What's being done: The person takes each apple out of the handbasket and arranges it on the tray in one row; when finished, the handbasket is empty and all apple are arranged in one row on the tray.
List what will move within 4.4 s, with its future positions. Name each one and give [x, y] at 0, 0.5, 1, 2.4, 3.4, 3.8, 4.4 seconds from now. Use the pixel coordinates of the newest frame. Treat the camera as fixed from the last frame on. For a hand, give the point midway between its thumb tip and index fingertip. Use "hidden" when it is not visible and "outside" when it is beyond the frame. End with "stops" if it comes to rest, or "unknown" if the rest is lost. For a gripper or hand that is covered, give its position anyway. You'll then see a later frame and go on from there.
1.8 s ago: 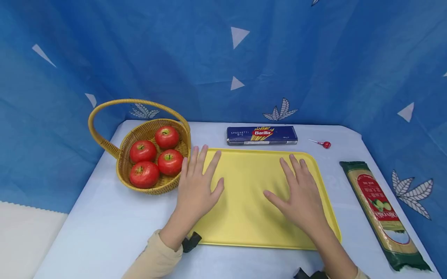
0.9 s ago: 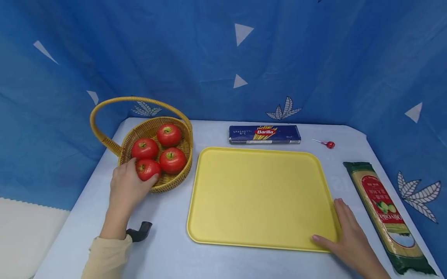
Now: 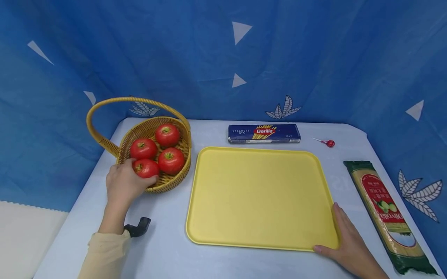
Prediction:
red apple: [145, 170] [149, 168] [214, 170] [313, 177] [310, 180] stops
left hand: [142, 171] [150, 165] [218, 168] [318, 179] [321, 177] [262, 170] [166, 157]

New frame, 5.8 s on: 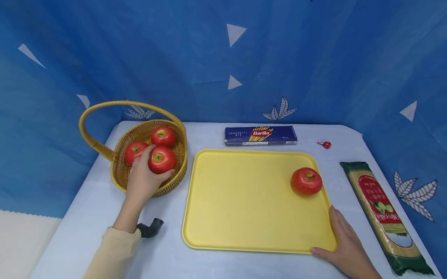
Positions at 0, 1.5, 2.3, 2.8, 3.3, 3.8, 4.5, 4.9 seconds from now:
red apple: [161, 160] [269, 177] [275, 177] stops
left hand: [160, 159] [272, 177] [278, 178] [277, 178] [228, 171] [143, 155] [138, 151] [139, 155]

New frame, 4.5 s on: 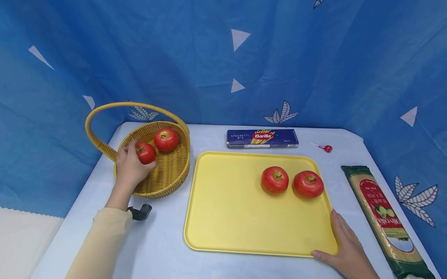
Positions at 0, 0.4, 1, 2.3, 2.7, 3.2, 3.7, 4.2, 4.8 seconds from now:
red apple: [144, 153] [147, 154] [150, 156] [223, 172] [239, 175] [243, 175] stops
left hand: [141, 152] [142, 155] [147, 157] [225, 172] [241, 175] [245, 175] [243, 174] [193, 168] [158, 143]

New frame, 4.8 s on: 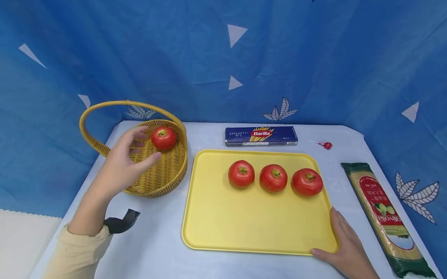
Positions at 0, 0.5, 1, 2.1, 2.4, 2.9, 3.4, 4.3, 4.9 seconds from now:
red apple: [163, 138] [163, 138] [163, 138] [164, 138] [166, 142] [158, 144] [166, 162] [213, 176] [212, 170]
left hand: [154, 143] [155, 127] [155, 128] [161, 136] [162, 139] [153, 139] [165, 160] [212, 174] [209, 168]

